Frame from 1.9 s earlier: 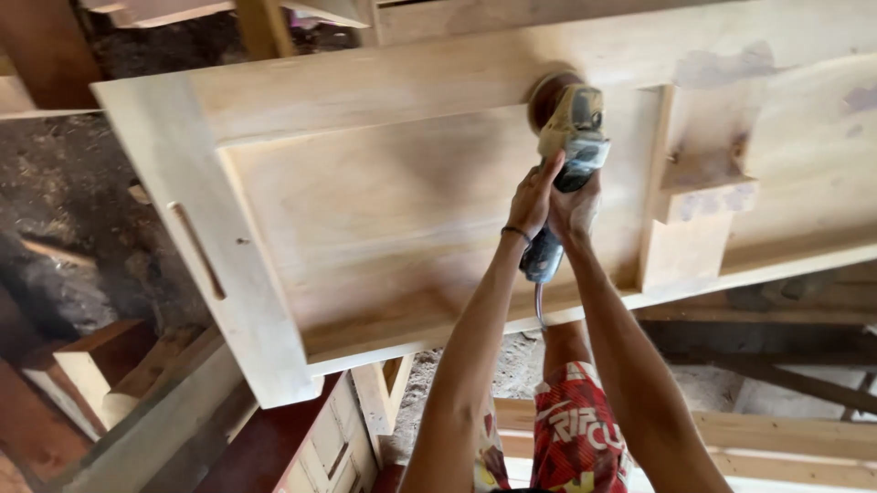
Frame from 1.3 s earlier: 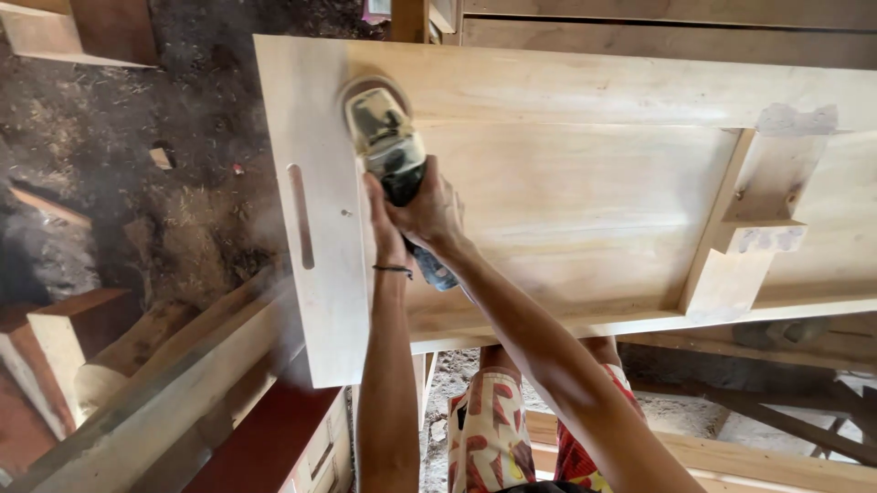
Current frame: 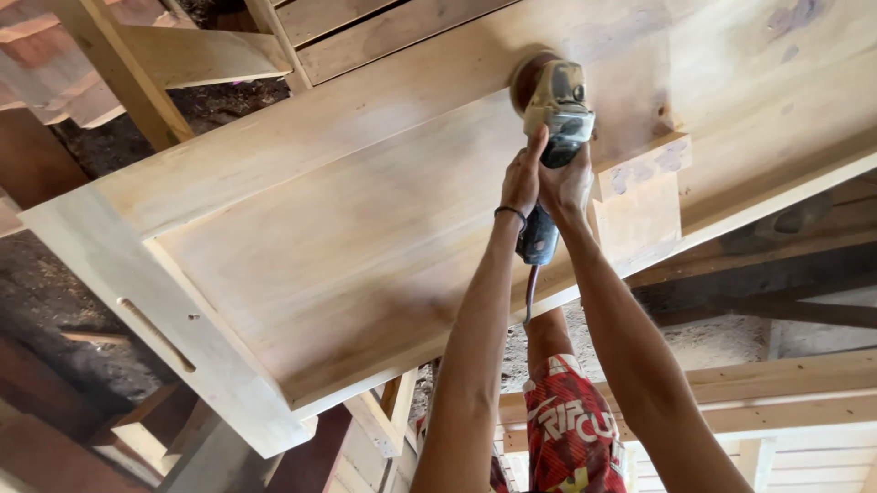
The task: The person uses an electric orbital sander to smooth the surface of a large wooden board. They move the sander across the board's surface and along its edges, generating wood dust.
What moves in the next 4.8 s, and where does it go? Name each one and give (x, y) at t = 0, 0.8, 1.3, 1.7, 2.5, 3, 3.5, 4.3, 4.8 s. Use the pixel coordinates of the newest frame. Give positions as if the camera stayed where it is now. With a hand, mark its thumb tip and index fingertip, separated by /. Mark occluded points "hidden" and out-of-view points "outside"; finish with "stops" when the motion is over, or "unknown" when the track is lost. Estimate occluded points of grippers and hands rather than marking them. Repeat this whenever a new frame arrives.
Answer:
electric sander: (556, 140) (206, 278) (360, 224) (493, 168) (391, 207) (210, 286) (392, 197) (518, 139) (255, 250)
left hand: (539, 132)/(541, 149) (179, 302)/(225, 263) (331, 237)/(372, 212) (463, 172)/(488, 164) (372, 216)/(393, 198) (183, 309)/(227, 260) (362, 209)/(401, 185) (498, 125)/(508, 134) (227, 268)/(267, 235)
right hand: (526, 150)/(565, 134) (183, 312)/(226, 275) (326, 256)/(369, 233) (461, 190)/(500, 165) (355, 237)/(389, 205) (179, 321)/(227, 283) (359, 227)/(404, 204) (480, 147)/(517, 133) (226, 283)/(268, 248)

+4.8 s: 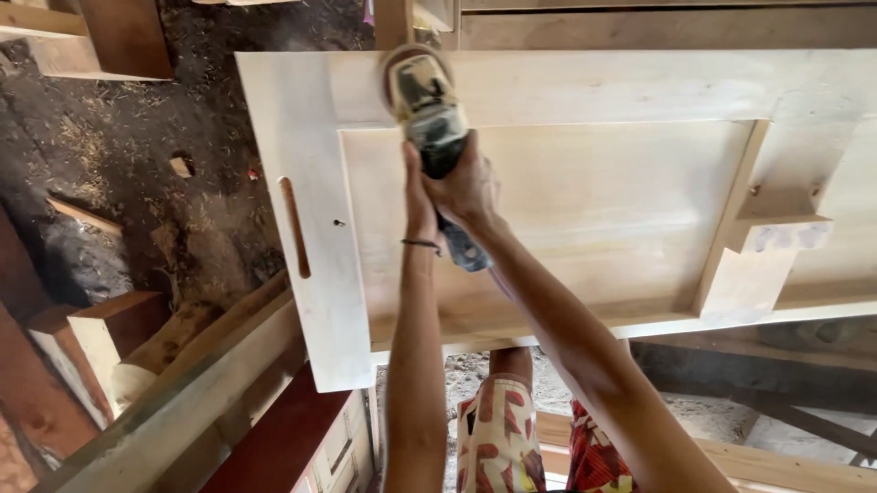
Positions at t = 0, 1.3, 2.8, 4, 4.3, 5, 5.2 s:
electric sander: (437, 142) (690, 88) (651, 314) (772, 264) (743, 263) (776, 262) (729, 265)
left hand: (404, 152)/(434, 136) (667, 81)/(657, 84) (632, 322)/(615, 301) (783, 263)/(727, 258) (757, 266)/(704, 256) (798, 263)/(735, 253) (756, 273)/(706, 253)
right hand: (411, 164)/(455, 143) (673, 91)/(702, 94) (649, 338)/(690, 305) (763, 281)/(788, 272) (734, 284)/(763, 266) (763, 274)/(789, 266) (712, 289)/(736, 270)

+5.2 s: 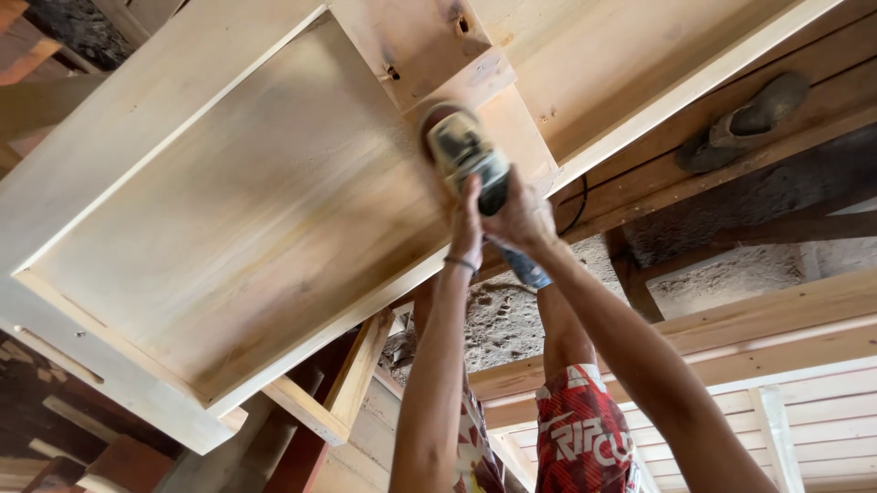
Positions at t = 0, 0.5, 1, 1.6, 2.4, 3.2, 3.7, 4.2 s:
electric sander: (484, 181) (533, 139) (442, 186) (513, 136) (516, 142) (550, 135) (481, 140) (548, 99)
left hand: (474, 185)/(480, 175) (524, 132)/(518, 145) (431, 188)/(452, 179) (504, 131)/(503, 142) (507, 140)/(508, 151) (528, 119)/(538, 142) (436, 126)/(493, 137) (511, 77)/(541, 117)
right hand: (479, 215)/(508, 178) (513, 165)/(550, 143) (440, 216)/(463, 180) (495, 162)/(533, 136) (497, 171)/(531, 147) (521, 153)/(565, 134) (457, 166)/(497, 137) (510, 110)/(538, 104)

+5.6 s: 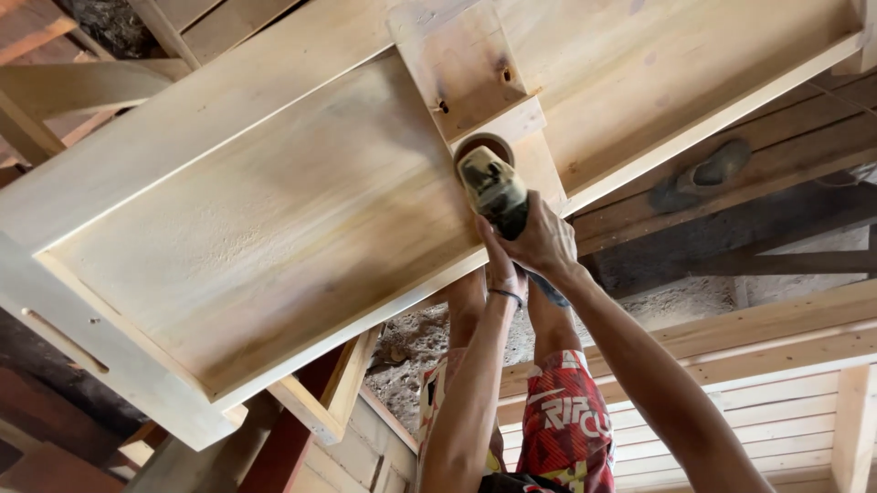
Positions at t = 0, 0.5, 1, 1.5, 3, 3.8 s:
electric sander: (507, 208) (511, 229) (523, 225) (519, 222) (546, 260) (551, 250)
left hand: (477, 222)/(505, 205) (485, 247)/(515, 231) (515, 241)/(516, 232) (506, 232)/(506, 221) (540, 251)/(529, 250) (543, 245)/(530, 242)
right hand: (485, 230)/(524, 205) (495, 253)/(529, 215) (519, 255)/(541, 220) (516, 246)/(537, 211) (525, 262)/(549, 267) (530, 258)/(558, 259)

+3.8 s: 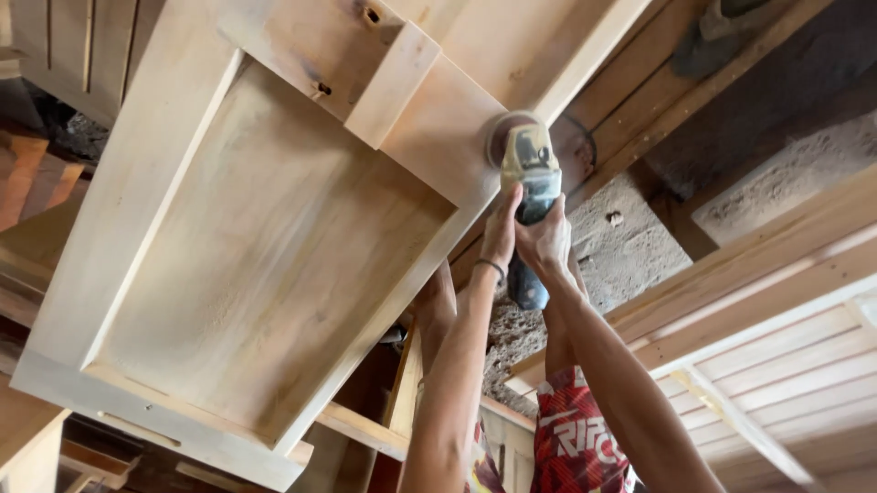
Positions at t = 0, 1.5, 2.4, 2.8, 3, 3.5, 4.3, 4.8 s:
electric sander: (532, 190) (500, 111) (507, 222) (522, 223) (515, 219) (478, 251) (475, 216) (503, 252)
left hand: (513, 189)/(516, 187) (474, 125)/(491, 119) (485, 215)/(496, 211) (501, 226)/(513, 223) (494, 224)/(505, 218) (459, 259)/(469, 247) (452, 224)/(470, 213) (484, 264)/(498, 254)
right hand: (502, 210)/(544, 198) (490, 142)/(519, 102) (480, 234)/(519, 222) (500, 240)/(538, 226) (495, 238)/(532, 219) (465, 271)/(502, 246) (457, 238)/(495, 216) (484, 275)/(521, 252)

